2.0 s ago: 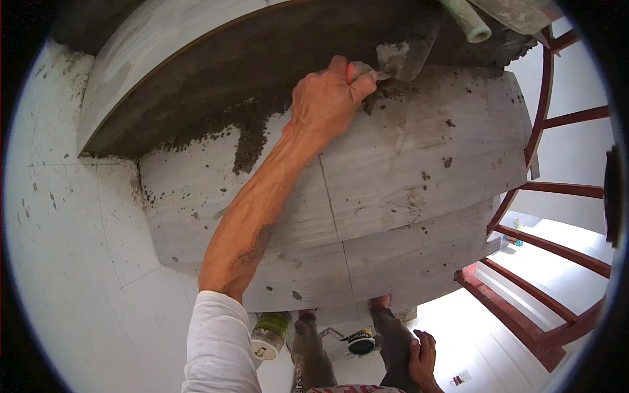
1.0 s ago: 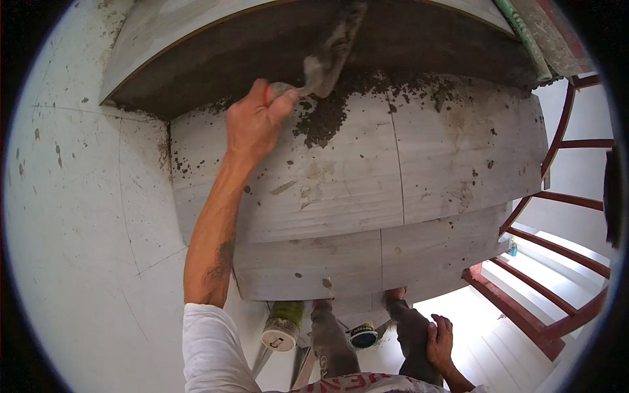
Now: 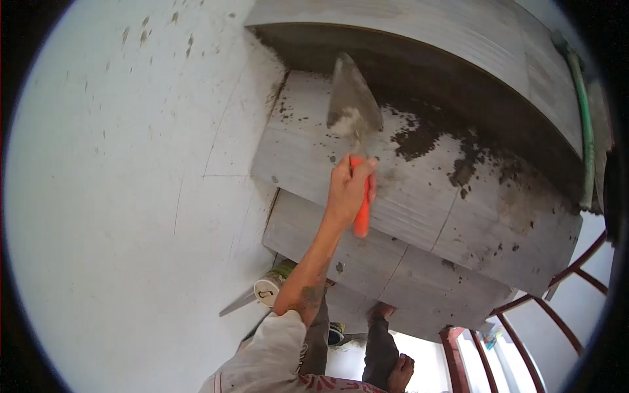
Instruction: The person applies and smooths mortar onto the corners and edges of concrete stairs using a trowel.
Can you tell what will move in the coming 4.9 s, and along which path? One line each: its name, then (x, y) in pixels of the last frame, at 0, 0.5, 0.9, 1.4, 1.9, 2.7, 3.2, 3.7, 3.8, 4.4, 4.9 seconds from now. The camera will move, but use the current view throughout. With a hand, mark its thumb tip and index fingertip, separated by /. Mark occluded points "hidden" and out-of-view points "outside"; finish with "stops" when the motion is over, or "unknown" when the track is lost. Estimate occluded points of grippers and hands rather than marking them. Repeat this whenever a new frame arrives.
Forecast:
trowel with orange handle: (357, 133) (296, 79) (326, 76) (424, 111) (435, 134) (332, 77) (461, 126) (514, 179) (515, 188) (472, 191) (481, 149)
left hand: (374, 159)/(367, 167) (330, 75)/(328, 82) (371, 79)/(353, 75) (465, 120)/(451, 115) (477, 151)/(462, 145) (378, 81)/(361, 78) (495, 138)/(483, 134) (540, 192)/(529, 185) (540, 200)/(529, 196) (460, 225)/(446, 212) (468, 150)/(453, 136)
right hand: (399, 356)/(399, 357) (406, 348)/(405, 350) (409, 354)/(406, 357) (424, 361)/(418, 362) (420, 358)/(416, 359) (415, 360)/(410, 361) (428, 365)/(420, 365) (426, 371)/(419, 370) (427, 370)/(420, 369) (408, 366)/(406, 365) (375, 364)/(375, 365)

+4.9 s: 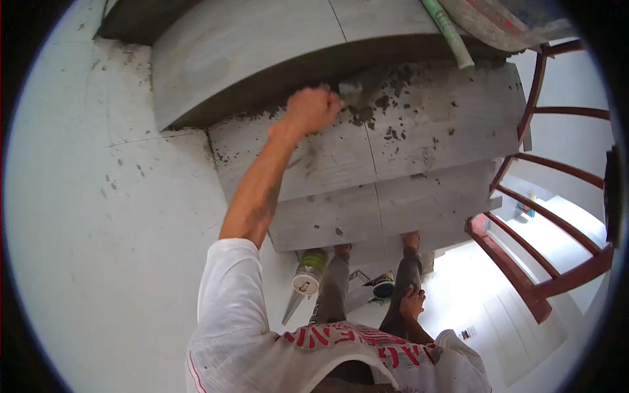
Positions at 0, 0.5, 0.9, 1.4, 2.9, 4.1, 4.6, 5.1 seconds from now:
trowel with orange handle: (348, 94) (291, 119) (255, 161) (220, 160) (281, 149) (339, 82) (338, 108) (381, 137)
left hand: (337, 104)/(322, 102) (281, 144)/(268, 136) (271, 179)/(264, 176) (236, 156)/(239, 165) (307, 152)/(298, 156) (343, 102)/(331, 97) (338, 127)/(325, 132) (386, 135)/(376, 156)
right hand: (411, 287)/(414, 289) (404, 294)/(409, 294) (406, 313)/(414, 310) (404, 320)/(411, 319) (424, 308)/(430, 306) (408, 189)/(444, 175) (387, 142)/(432, 118) (393, 105)/(415, 94)

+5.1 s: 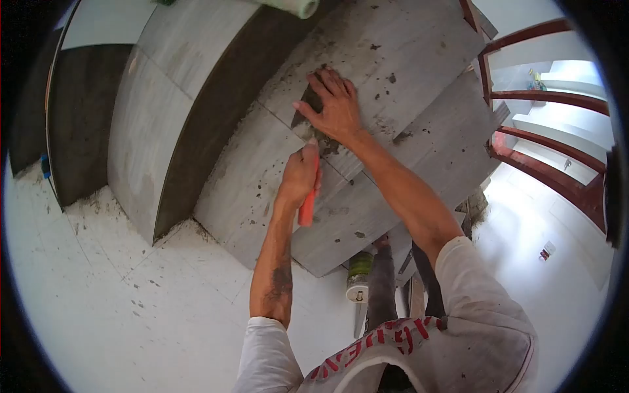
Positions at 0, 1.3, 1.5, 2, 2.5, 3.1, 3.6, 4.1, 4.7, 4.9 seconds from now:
trowel with orange handle: (310, 145) (512, 305) (521, 268) (292, 161) (291, 47) (263, 101) (273, 203) (309, 195) (397, 151) (424, 170)
left hand: (312, 142)/(318, 167) (505, 313)/(504, 309) (510, 282)/(502, 279) (313, 196)/(302, 192) (307, 67)/(294, 67) (284, 125)/(274, 125) (281, 220)/(289, 227) (306, 206)/(317, 218) (393, 142)/(408, 160) (420, 163)/(432, 183)
right hand: (301, 104)/(317, 74) (467, 386)/(469, 390) (446, 354)/(451, 356) (434, 241)/(465, 212) (365, 119)/(401, 71) (362, 95)/(380, 41) (376, 131)/(374, 69) (353, 149)/(352, 85) (363, 113)/(359, 96) (398, 124)/(394, 107)

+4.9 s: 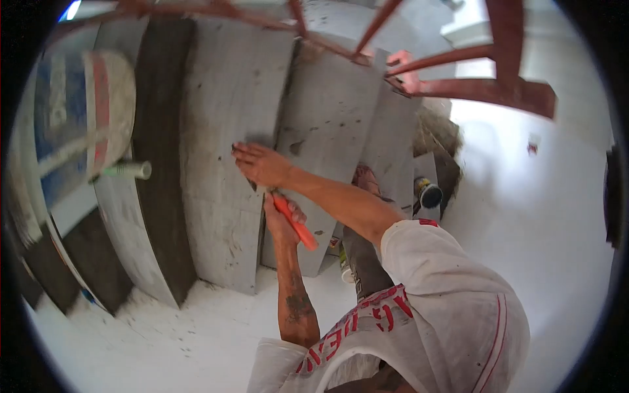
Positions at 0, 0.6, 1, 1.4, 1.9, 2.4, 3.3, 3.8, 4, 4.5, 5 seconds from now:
trowel with orange handle: (273, 196) (455, 250) (527, 243) (533, 212) (520, 172) (506, 172) (485, 194) (461, 187) (453, 199) (447, 184) (447, 202)
left hand: (267, 194)/(286, 200) (457, 248)/(450, 263) (523, 253)/(519, 243) (526, 222)/(524, 211) (510, 176)/(511, 167) (498, 175)/(499, 164) (481, 190)/(483, 189) (458, 185)/(459, 183) (451, 194)/(451, 193) (447, 180)/(448, 183) (446, 196)/(448, 198)
right hand: (247, 172)/(241, 161) (464, 213)/(472, 203) (472, 317)/(476, 317) (384, 299)/(377, 299) (323, 249)/(315, 250) (368, 211)/(365, 214) (446, 182)/(444, 182) (458, 194)/(456, 194) (464, 186)/(462, 187) (454, 194)/(455, 191) (454, 194)/(454, 189)

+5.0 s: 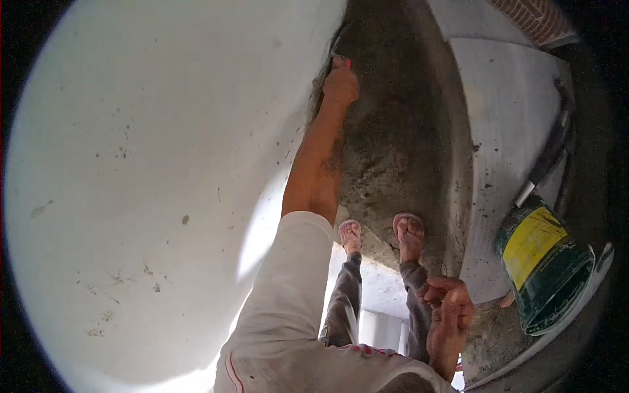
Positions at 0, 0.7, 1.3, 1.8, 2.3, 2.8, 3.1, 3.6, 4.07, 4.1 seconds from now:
trowel with orange handle: (335, 53) (323, 105) (347, 55) (329, 152) (327, 162) (335, 219) (371, 193) (385, 185) (404, 205) (405, 198)
small white cigarette: hidden hidden hidden hidden (442, 327) (445, 341) stops
left hand: (348, 79)/(335, 69) (344, 129)/(333, 124) (362, 80)/(346, 60) (342, 167)/(335, 155) (342, 181)/(327, 165) (352, 229)/(351, 229) (393, 206)/(391, 206) (388, 215)/(377, 198) (403, 223)/(393, 219) (404, 217)/(393, 215)
right hand: (457, 288)/(433, 281) (468, 279)/(440, 273) (477, 284)/(446, 280) (475, 295)/(446, 290) (482, 323)/(454, 314) (482, 330)/(457, 321) (479, 332)/(453, 322) stops

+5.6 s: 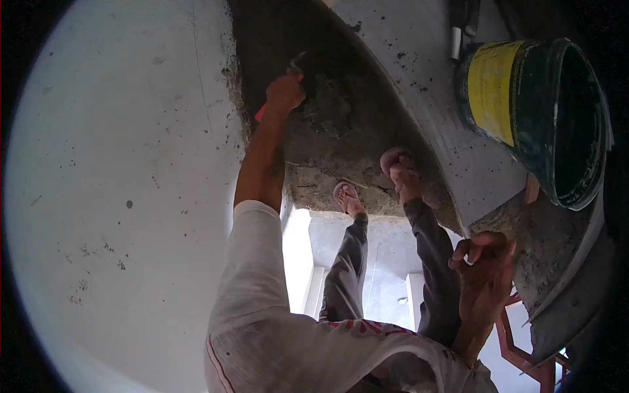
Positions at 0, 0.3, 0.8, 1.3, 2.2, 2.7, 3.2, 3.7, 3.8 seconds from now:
trowel with orange handle: (296, 65) (291, 102) (312, 129) (318, 175) (322, 147) (344, 144) (382, 116) (343, 143) (340, 161)
small white cigarette: (468, 259) (463, 252) (440, 257) (440, 266) (448, 258) (453, 256) (466, 247) (434, 260) (437, 260)
left hand: (298, 88)/(292, 77) (291, 126)/(285, 115) (327, 146)/(310, 141) (334, 171)/(336, 175) (339, 160)/(325, 160) (351, 157)/(347, 165) (379, 115)/(386, 128) (341, 160)/(336, 157) (340, 175)/(331, 168)
right hand: (521, 247)/(481, 238) (522, 234)/(477, 223) (501, 234)/(452, 226) (500, 247)/(455, 239) (504, 236)/(461, 230) (509, 229)/(466, 224) (518, 228)/(478, 221) (488, 232)/(444, 229) (490, 236)/(445, 232)

